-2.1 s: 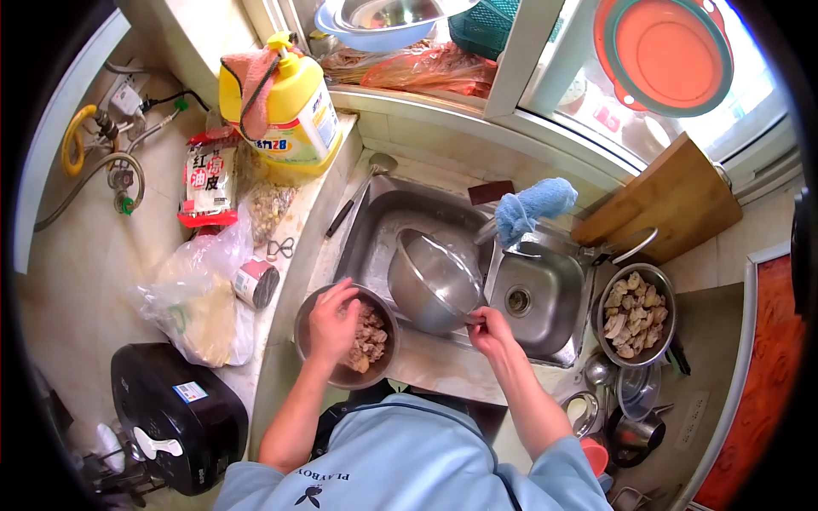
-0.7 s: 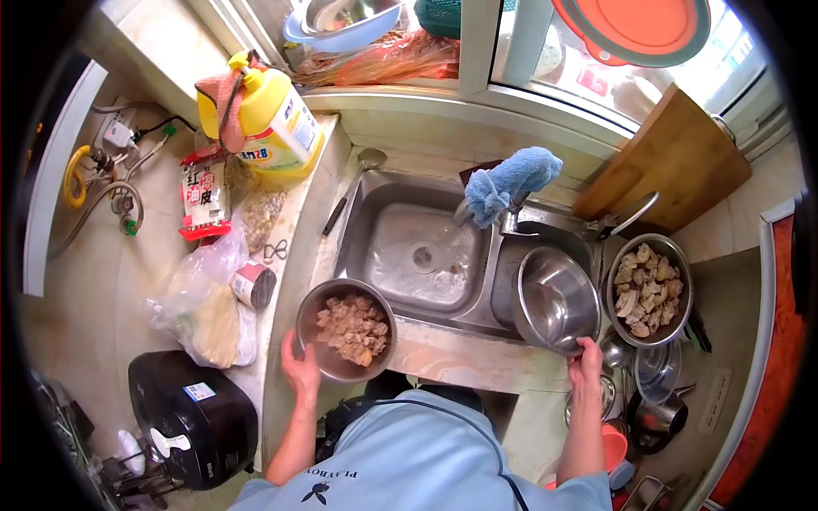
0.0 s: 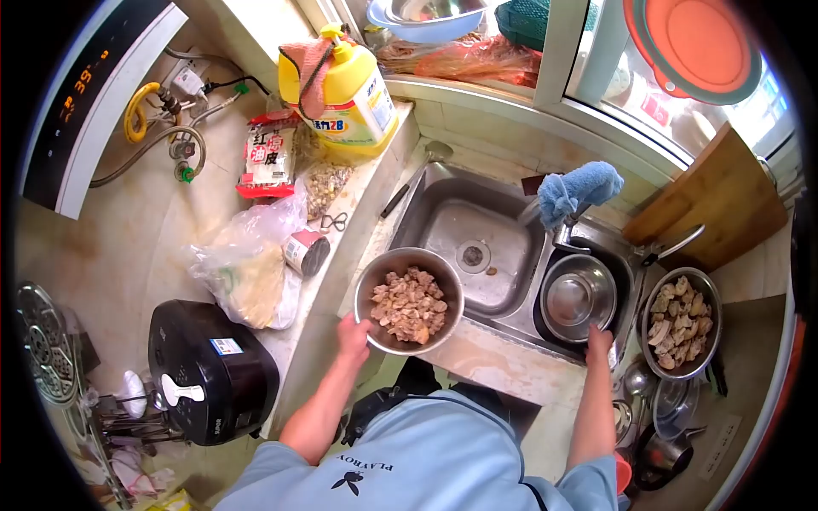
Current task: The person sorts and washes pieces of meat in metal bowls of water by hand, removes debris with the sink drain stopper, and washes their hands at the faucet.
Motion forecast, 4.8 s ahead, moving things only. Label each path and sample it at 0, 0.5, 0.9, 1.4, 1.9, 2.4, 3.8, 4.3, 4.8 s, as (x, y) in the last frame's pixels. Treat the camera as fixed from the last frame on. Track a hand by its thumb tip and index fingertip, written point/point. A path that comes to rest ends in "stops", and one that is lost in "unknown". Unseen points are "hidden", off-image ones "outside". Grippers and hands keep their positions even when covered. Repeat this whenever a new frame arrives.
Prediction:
empty steel bowl: (578, 298) (563, 307) stops
steel bowl of small meat pieces: (408, 301) (470, 291) (458, 280) (444, 251) (451, 244) (441, 233) (406, 174) (366, 151) (374, 146)
left hand: (372, 325)/(371, 310) (423, 295)/(414, 279) (493, 311)/(491, 253) (490, 276)/(471, 215) (491, 281)/(481, 213) (499, 252)/(476, 198) (477, 175)/(446, 136) unknown
right hand: (592, 324)/(597, 326) (516, 308)/(514, 300) (498, 286)/(500, 286) (483, 248)/(487, 249) (487, 241)/(492, 242) (452, 228)/(457, 227) (401, 185)/(403, 180) (399, 166)/(403, 162) (411, 173)/(397, 156)

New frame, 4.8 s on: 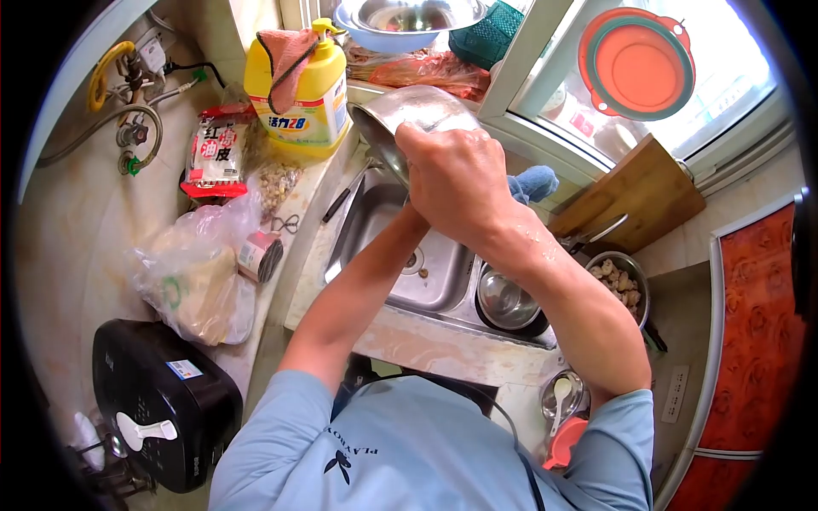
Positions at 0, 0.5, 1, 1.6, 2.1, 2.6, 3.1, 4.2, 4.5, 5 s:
steel bowl of small meat pieces: (413, 137) (427, 140) (426, 181) (421, 195) (423, 181) (425, 174) (417, 130) (429, 303) (472, 386) (494, 460)
right hand: (427, 165)/(414, 150) (425, 145)/(427, 140) (474, 163)/(483, 163) (462, 187)/(474, 189) (479, 161)/(492, 164) (435, 154)/(444, 151) (412, 109)/(413, 103) (460, 335)/(467, 339) (474, 424)/(485, 421) (494, 486)/(503, 481)

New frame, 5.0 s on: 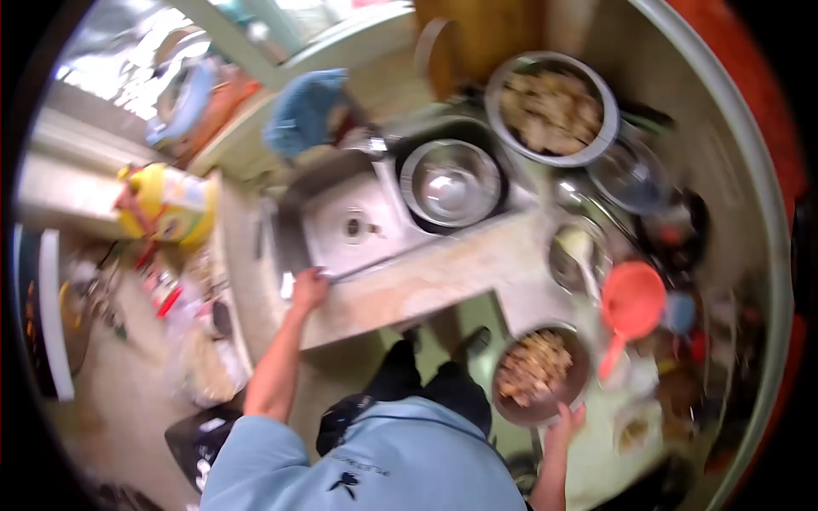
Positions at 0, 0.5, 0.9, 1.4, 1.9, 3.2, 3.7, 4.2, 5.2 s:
sink drain strainer: (354, 227) (354, 227) (354, 227) (354, 227) (352, 224) (345, 223) (374, 235) (452, 422) outside
left hand: (322, 277)/(321, 268) (378, 236)/(377, 227) (347, 229)/(347, 225) (361, 231)/(361, 223) (356, 233)/(359, 227) (344, 224)/(340, 220) (367, 241)/(368, 230) (445, 436)/(458, 431) outside
right hand: (560, 404)/(574, 392) (580, 433)/(574, 432) (540, 447)/(532, 448) (509, 448)/(498, 445) (509, 446)/(499, 445) (472, 415)/(465, 416) (401, 294)/(394, 290) (471, 429)/(458, 413) outside

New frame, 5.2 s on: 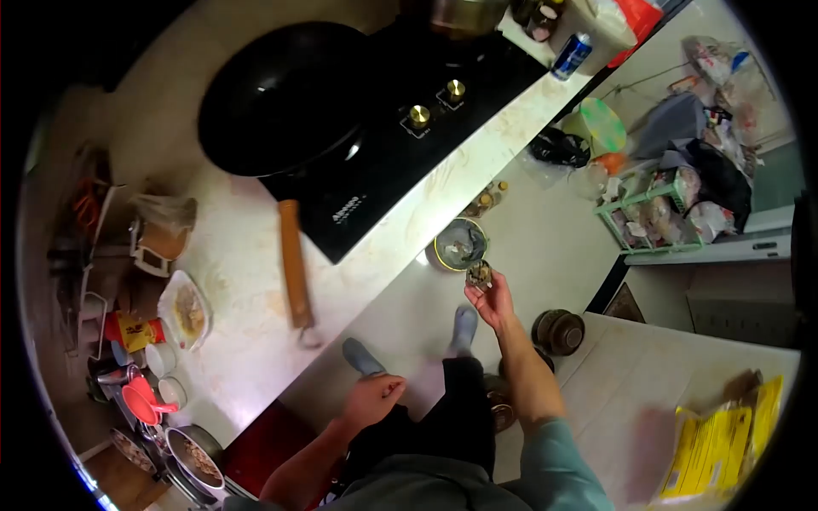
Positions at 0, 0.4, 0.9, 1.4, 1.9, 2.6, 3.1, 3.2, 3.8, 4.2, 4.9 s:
sink drain strainer: (479, 275) (465, 249) (457, 245) (450, 261) (451, 254) (436, 354) (269, 496) (261, 507) outside outside outside
left hand: (402, 389)/(400, 382) (446, 313)/(445, 315) (440, 263)/(444, 264) (442, 270)/(442, 271) (441, 274)/(440, 274) (449, 375)/(422, 347) (272, 504)/(256, 499) outside outside outside outside
right hand: (489, 271)/(477, 270) (459, 250)/(467, 242) (454, 246)/(458, 241) (442, 261)/(446, 260) (446, 257)/(449, 252) (447, 334)/(428, 343) (295, 482)/(301, 477) (285, 493)/(289, 488) outside outside outside

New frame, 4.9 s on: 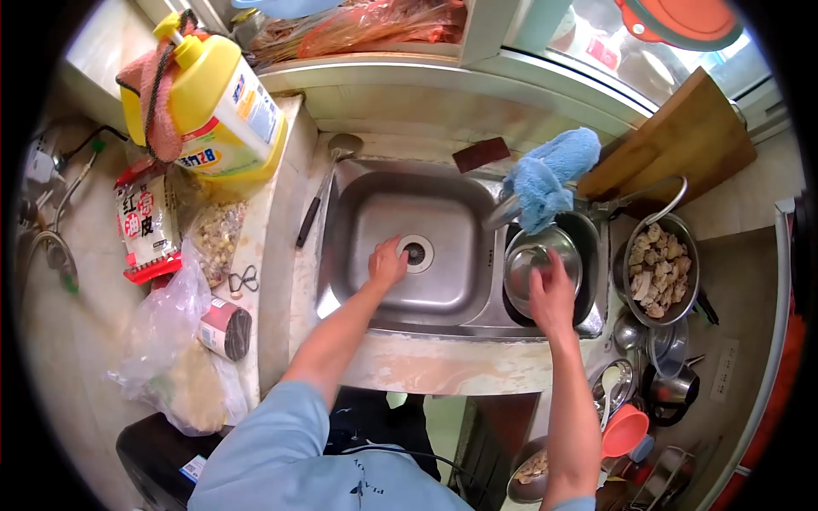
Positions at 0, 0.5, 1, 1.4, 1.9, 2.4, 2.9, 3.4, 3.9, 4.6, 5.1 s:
chrome faucet lever: (539, 245) hidden hidden hidden hidden hidden hidden hidden (536, 227) stops
left hand: (407, 255)/(399, 237) (432, 246)/(439, 248) (434, 234)/(448, 233) (461, 239)/(470, 245) (429, 246)/(449, 223) (477, 238)/(473, 222) (478, 229)/(480, 225) (473, 215)/(476, 211) (467, 221)/(469, 222) (465, 234)/(467, 245) (472, 227)/(471, 247)
right hand: (536, 274)/(542, 257) (466, 238)/(464, 235) (420, 249)/(434, 235) (458, 234)/(449, 227) (435, 237)/(425, 240) (448, 227)/(458, 220) (454, 232)/(449, 239) (451, 227)/(446, 228) (463, 226)/(455, 216) (458, 251)/(457, 252) (542, 220)/(539, 224)

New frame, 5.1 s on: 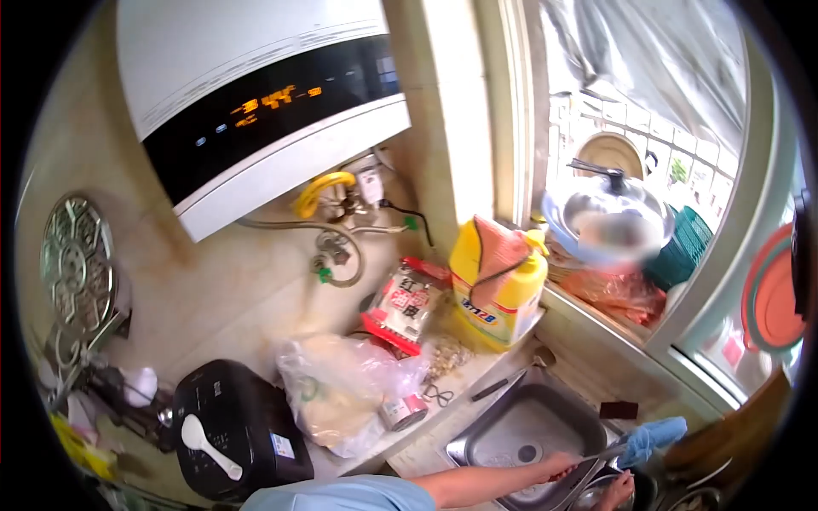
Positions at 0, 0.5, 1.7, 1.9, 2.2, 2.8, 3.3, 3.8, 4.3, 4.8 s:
steel bowl of small meat pieces: hidden hidden hidden hidden hidden outside outside outside outside (550, 489)
left hand: (585, 454)/(575, 466) (581, 446)/(582, 457) (533, 477)/(545, 465) (530, 465)/(529, 461) (536, 497)/(537, 492) outside outside outside outside outside/(577, 478)
right hand: (627, 471)/(623, 474) (578, 458)/(578, 451) (544, 467)/(547, 464) (554, 491)/(562, 490) outside unknown

